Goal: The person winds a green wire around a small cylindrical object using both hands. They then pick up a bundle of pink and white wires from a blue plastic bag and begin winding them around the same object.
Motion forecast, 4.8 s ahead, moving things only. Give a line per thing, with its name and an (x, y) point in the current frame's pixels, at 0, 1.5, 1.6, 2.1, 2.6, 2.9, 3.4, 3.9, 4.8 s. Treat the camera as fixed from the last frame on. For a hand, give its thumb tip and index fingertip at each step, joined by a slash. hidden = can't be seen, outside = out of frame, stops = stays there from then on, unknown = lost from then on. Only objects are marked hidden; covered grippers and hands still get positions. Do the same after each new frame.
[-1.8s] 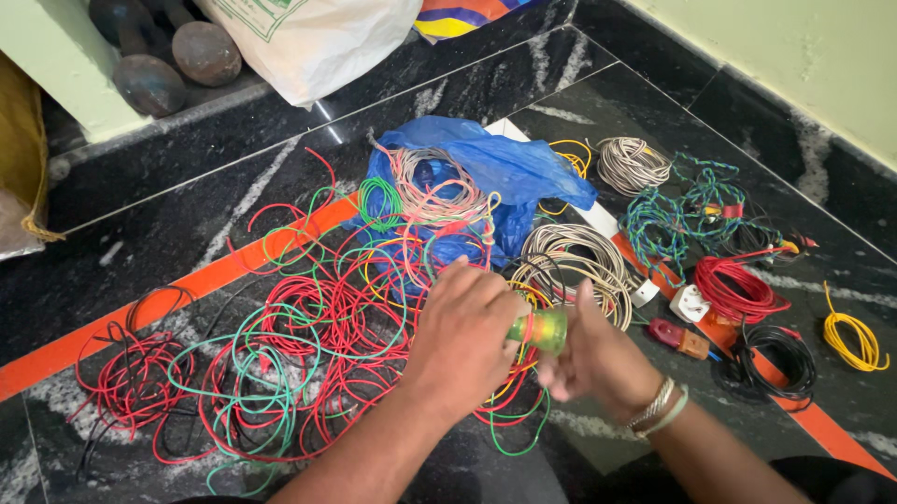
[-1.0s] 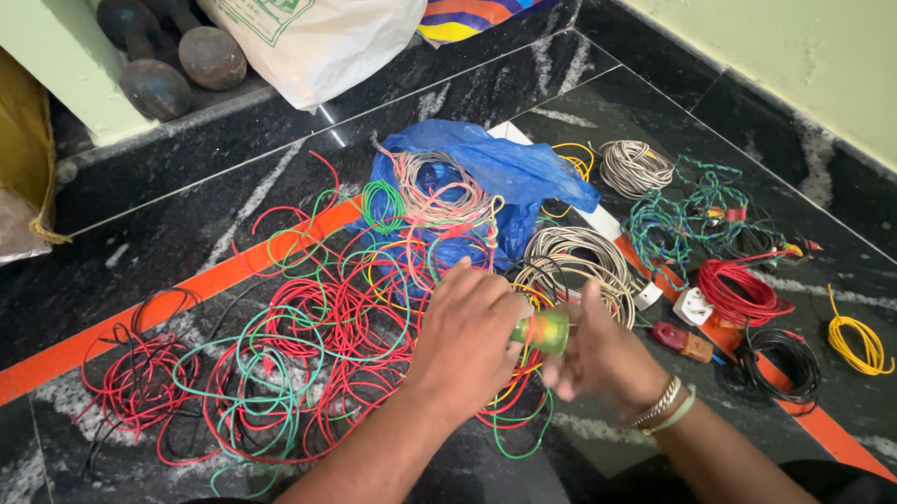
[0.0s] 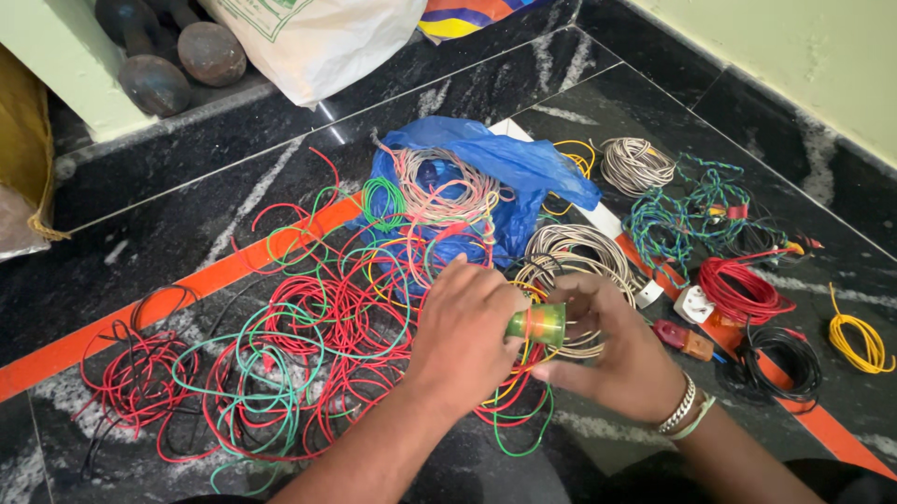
green translucent bulb holder: (540, 325) (540, 327) (542, 326) (555, 323) (559, 320) (561, 319) (561, 315) (540, 307) (531, 318)
left hand: (513, 337)/(521, 308) (535, 351)/(526, 316) (532, 352)/(522, 320) (538, 347)/(531, 318) (535, 341)/(534, 304) (536, 345)/(534, 307) (546, 350)/(542, 288) (505, 284)/(513, 296) (546, 342)/(536, 301)
right hand: (545, 371)/(559, 294) (553, 357)/(552, 298) (554, 356)/(554, 300) (563, 354)/(560, 310) (562, 347)/(552, 310) (565, 346)/(553, 308) (564, 343)/(556, 302) (535, 343)/(553, 299) (516, 360)/(539, 325)

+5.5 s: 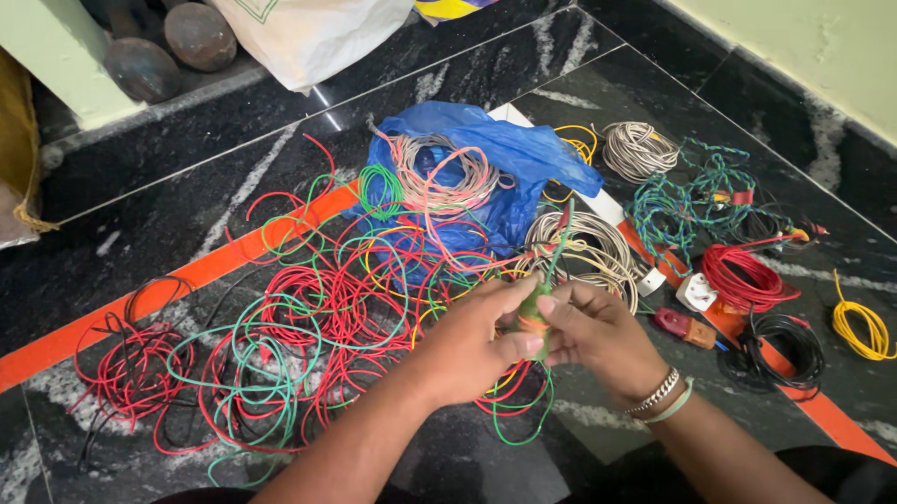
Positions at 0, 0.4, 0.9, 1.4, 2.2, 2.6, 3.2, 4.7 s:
green translucent bulb holder: (533, 318) (532, 317) (538, 324) (545, 319) (540, 318) (547, 313) (533, 303) (323, 277)
left hand: (536, 344)/(538, 272) (536, 369)/(530, 273) (537, 374)/(540, 285) (539, 324)/(555, 293) (525, 314)/(528, 303) (522, 320)/(512, 283) (503, 298)/(514, 277) (327, 185)/(313, 221)
right hand: (549, 303)/(537, 312) (546, 321)/(540, 307) (542, 322)/(550, 318) (547, 348)/(532, 319) (540, 351)/(529, 316) (538, 345)/(552, 295) (528, 339)/(549, 289) (615, 257)/(632, 271)

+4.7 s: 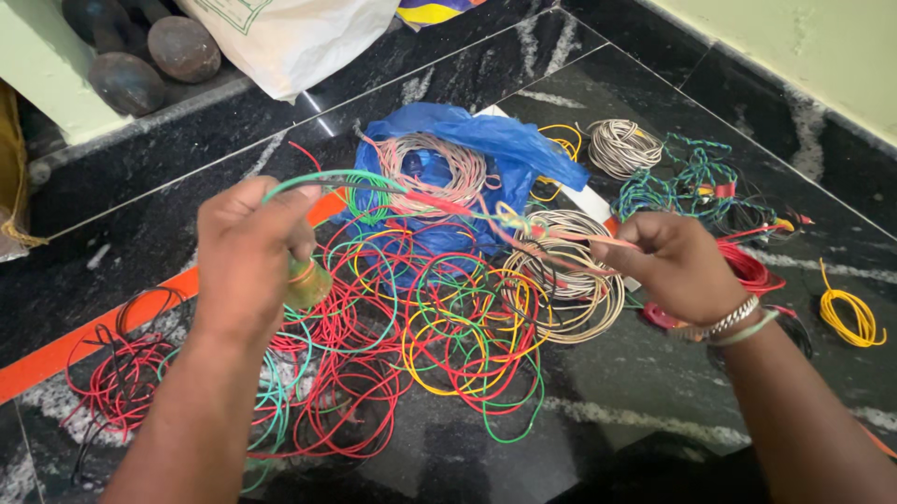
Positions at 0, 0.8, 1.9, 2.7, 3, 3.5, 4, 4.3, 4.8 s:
green translucent bulb holder: (307, 281) (354, 332) (401, 272) (314, 361) (303, 316) (373, 335) (429, 350) (473, 377) (364, 393)
pink and white twisted wire coil: (435, 178) (430, 180) (440, 188) (419, 183) (411, 178) (402, 170) (417, 177) (435, 188) (437, 240)
left hand: (308, 191)/(295, 227) (390, 237)/(383, 240) (406, 128)/(426, 123) (302, 111)/(391, 127) (265, 105)/(288, 154) (333, 120)/(298, 159) (493, 242)/(528, 249) (572, 301)/(600, 294) (113, 212)/(138, 313)
right hand: (600, 254)/(618, 268) (777, 150)/(759, 180) (685, 196)/(672, 217) (479, 200)/(481, 185) (450, 168)/(454, 178) (572, 151)/(559, 163) (690, 300)/(654, 303) (667, 287)/(631, 288) (525, 326)/(529, 304)

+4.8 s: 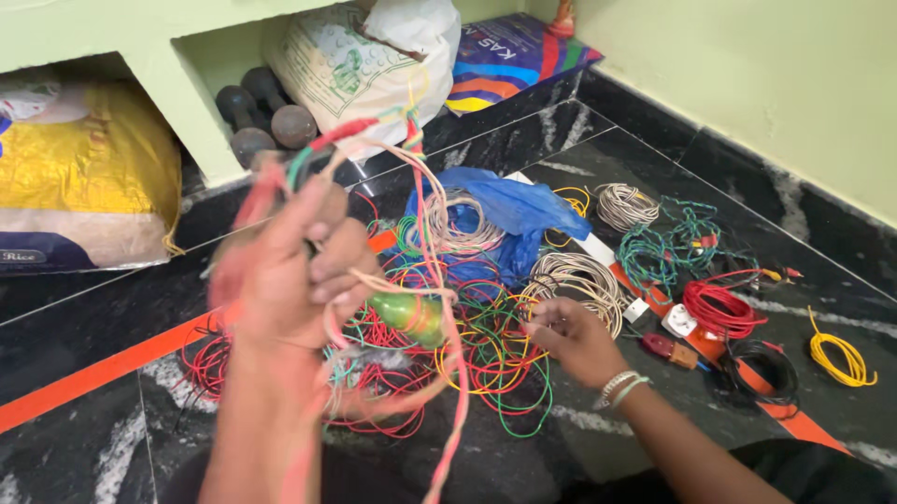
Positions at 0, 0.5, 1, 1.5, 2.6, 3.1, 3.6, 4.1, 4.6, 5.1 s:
green translucent bulb holder: (409, 315) (379, 374) hidden hidden (366, 302) stops
pink and white twisted wire coil: (460, 224) (425, 235) (419, 213) (433, 219) (453, 205) (447, 210) (452, 210) (453, 207) stops
left hand: (309, 181)/(311, 229) (306, 237)/(302, 283) (339, 211)/(347, 230) (375, 233)/(373, 234) (477, 211)/(463, 213) (561, 354)/(579, 342) (534, 357)/(548, 356) (552, 344)/(560, 350) (498, 281)/(516, 292) (456, 266)/(454, 285)
right hand: (532, 330)/(536, 314) (455, 253)/(459, 216) (678, 172)/(664, 209) (758, 274)/(738, 308) (524, 437)/(527, 452) (565, 318)/(548, 321) (555, 383)/(544, 377) (584, 302)/(534, 309) (593, 370)/(591, 418) (564, 383)/(535, 412)

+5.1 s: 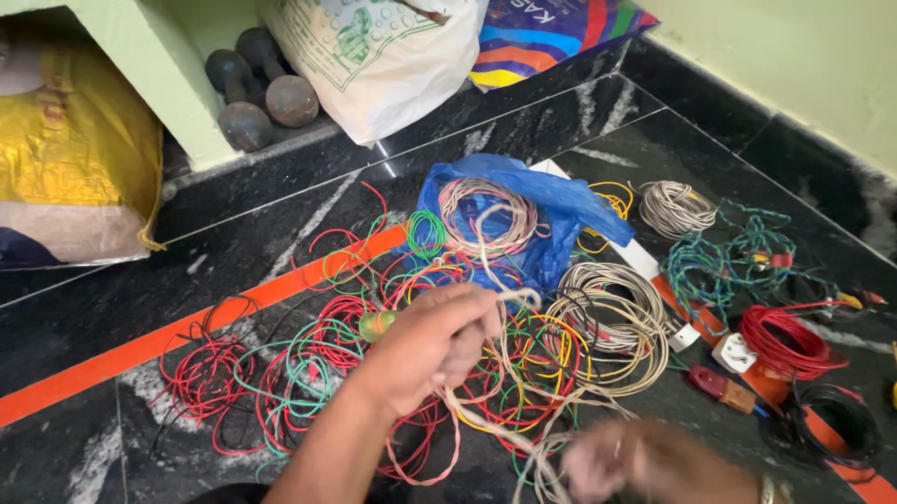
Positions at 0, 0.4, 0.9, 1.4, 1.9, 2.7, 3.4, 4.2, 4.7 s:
pink and white twisted wire coil: (486, 218) (474, 215) (478, 208) (491, 198) (499, 195) (492, 202) (491, 205) (468, 201) (479, 215)
blue plastic bag: (524, 220) (524, 220) (524, 220) (524, 220) (530, 211) (535, 205) (530, 210) (506, 193) (506, 193)
left hand: (489, 307)/(485, 331) (570, 470)/outside (478, 283)/(473, 296) (455, 206)/(448, 192) (456, 192)/(452, 195) (483, 150)/(481, 142) (457, 174)/(458, 173) (473, 214)/(486, 219) (420, 183)/(438, 186)
right hand: (621, 463)/(576, 480) (525, 288)/(547, 235) (564, 225)/(549, 216) (658, 189)/(615, 222) (657, 189)/(617, 220) (656, 175)/(636, 227) (598, 210)/(581, 186) (492, 216)/(499, 216) (521, 203)/(524, 215)

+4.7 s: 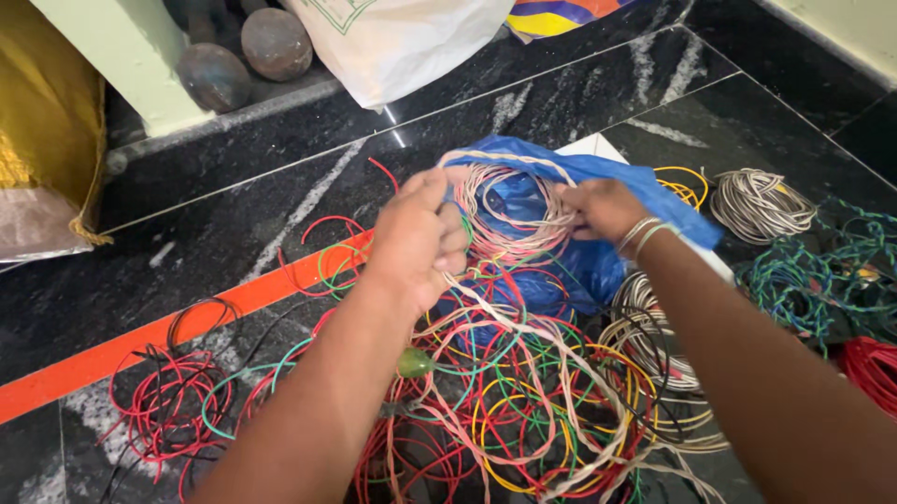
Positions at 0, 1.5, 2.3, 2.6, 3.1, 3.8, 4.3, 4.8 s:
pink and white twisted wire coil: (510, 210) (506, 200) (507, 191) (508, 195) (509, 196) (513, 196) (521, 199) (521, 200)
left hand: (438, 173)/(462, 177) (456, 194)/(466, 188) (456, 198)/(449, 177) (448, 199)/(445, 177) (503, 240)/(498, 240) (448, 138)/(458, 157) (443, 159)/(451, 155) (475, 182)/(461, 173)
right hand: (560, 189)/(562, 204) (536, 168)/(542, 171) (552, 253)/(548, 244) (684, 257)/(652, 242) (655, 161)/(636, 161) (558, 191)/(562, 198) (554, 157)/(557, 158) (539, 176)/(543, 161)

